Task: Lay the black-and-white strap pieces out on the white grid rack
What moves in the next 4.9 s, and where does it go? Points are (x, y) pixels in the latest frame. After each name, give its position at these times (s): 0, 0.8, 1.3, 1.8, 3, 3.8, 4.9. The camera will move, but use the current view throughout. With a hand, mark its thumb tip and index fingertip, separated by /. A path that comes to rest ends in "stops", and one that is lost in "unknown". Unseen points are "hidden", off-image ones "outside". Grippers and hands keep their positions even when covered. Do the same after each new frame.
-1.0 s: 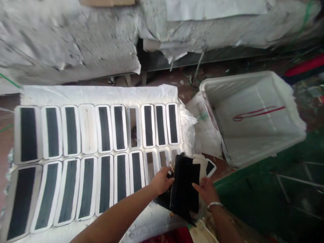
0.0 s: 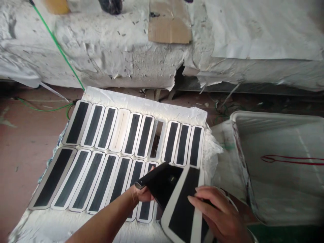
black pouch piece with white-rimmed base: (175, 197) (174, 155) (159, 139) stops
left hand: (154, 168)/(165, 181) (158, 148)/(162, 153) (150, 143)/(148, 144) (154, 141)/(152, 145) (156, 141)/(158, 128) (153, 157)/(153, 146) (150, 154)/(151, 146)
right hand: (202, 208)/(190, 200) (176, 148)/(174, 149) (159, 140)/(161, 141) unknown

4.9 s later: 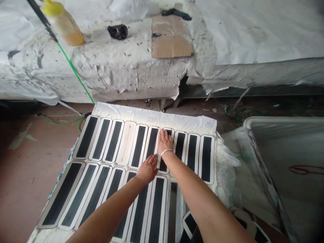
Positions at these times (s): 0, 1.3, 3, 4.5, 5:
black pouch piece with white-rimmed base: (190, 225) (190, 225) outside hidden outside
black pouch piece with white-rimmed base: hidden outside outside (106, 209) (106, 209)
black pouch piece with white-rimmed base: hidden hidden outside (128, 204) (128, 204)
left hand: (157, 169)/(158, 159) outside outside outside outside
right hand: (162, 141)/(161, 134) outside outside unknown

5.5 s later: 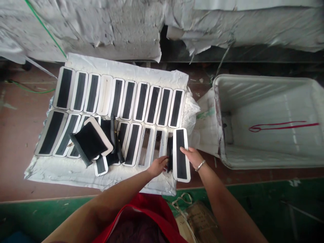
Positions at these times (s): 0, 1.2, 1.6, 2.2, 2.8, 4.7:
black pouch piece with white-rimmed base: (180, 155) (171, 151) (170, 152) (170, 152) (166, 146) (166, 146)
black pouch piece with white-rimmed base: (92, 140) (92, 140) (92, 140) (92, 140) (92, 139) (158, 149)
left hand: (167, 159)/(169, 158) (166, 157)/(163, 160) (166, 154)/(161, 145) (164, 152)/(164, 150) (106, 141)/(96, 134) (158, 153)/(155, 155)
right hand: (180, 148)/(181, 152) (176, 148)/(178, 149) (170, 145)/(169, 137) (167, 140)/(167, 133) (149, 171)/(146, 163) unknown

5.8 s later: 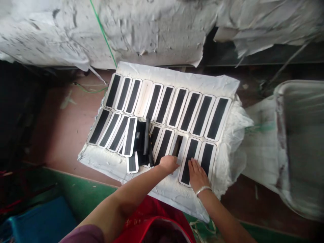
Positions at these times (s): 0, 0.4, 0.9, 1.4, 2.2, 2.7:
black pouch piece with white-rimmed base: (135, 137) (135, 136) (133, 142) (184, 176) (179, 152) (175, 155)
black pouch piece with white-rimmed base: (137, 161) (137, 161) (137, 161) (137, 152) stops
left hand: (178, 164)/(175, 163) (129, 140)/(121, 137) (129, 147)/(129, 143) (150, 145)/(152, 143) (174, 156)/(173, 154) (172, 159)/(168, 162)
right hand: (194, 170)/(188, 161) (171, 172)/(168, 164) (148, 160)/(142, 148) (188, 168)/(187, 170) (180, 152)/(182, 155) (183, 149)/(183, 154)

